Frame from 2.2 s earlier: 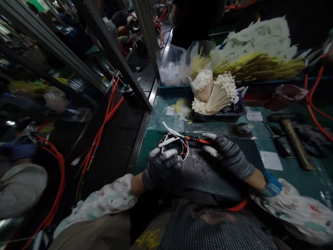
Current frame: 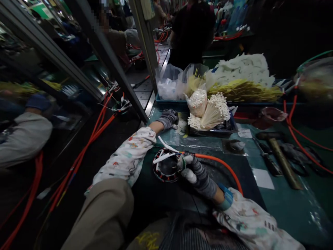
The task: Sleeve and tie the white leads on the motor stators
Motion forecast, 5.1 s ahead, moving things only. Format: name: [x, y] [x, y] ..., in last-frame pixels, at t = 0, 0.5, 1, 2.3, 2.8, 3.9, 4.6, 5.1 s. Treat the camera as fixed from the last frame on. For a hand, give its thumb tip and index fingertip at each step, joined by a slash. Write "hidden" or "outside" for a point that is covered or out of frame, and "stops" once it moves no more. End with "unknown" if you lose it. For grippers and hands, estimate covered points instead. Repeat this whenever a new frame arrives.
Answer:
motor stator with white sleeved leads and orange cable: [167, 165] [169, 165] [169, 164] [171, 180] [172, 181] [186, 176] [193, 175] [178, 158]
small green circuit board: [184, 162] [197, 150] [197, 150] hidden hidden [185, 185] [190, 187] [188, 176]
right hand: [180, 169]/[177, 167] [191, 158]/[189, 158] [194, 155]/[187, 156] [176, 196]/[166, 192] [184, 200]/[170, 198] [201, 180]/[197, 159] [198, 183]/[199, 162] unknown

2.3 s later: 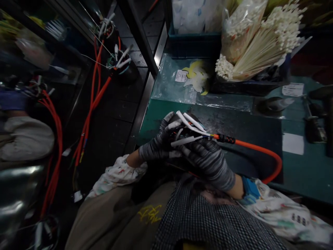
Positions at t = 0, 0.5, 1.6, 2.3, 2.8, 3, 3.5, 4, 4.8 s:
motor stator with white sleeved leads and orange cable: [183, 138] [185, 137] [202, 133] [211, 133] [195, 115] [193, 112] [193, 113] stops
small green circuit board: hidden hidden [199, 142] [205, 144] [203, 135] [202, 131] [200, 123] stops
white cable tie: hidden hidden hidden hidden hidden hidden [253, 68] [229, 98] [199, 135]
right hand: [187, 151]/[176, 147] [195, 155]/[181, 152] [216, 139]/[218, 117] [213, 142]/[220, 120] unknown

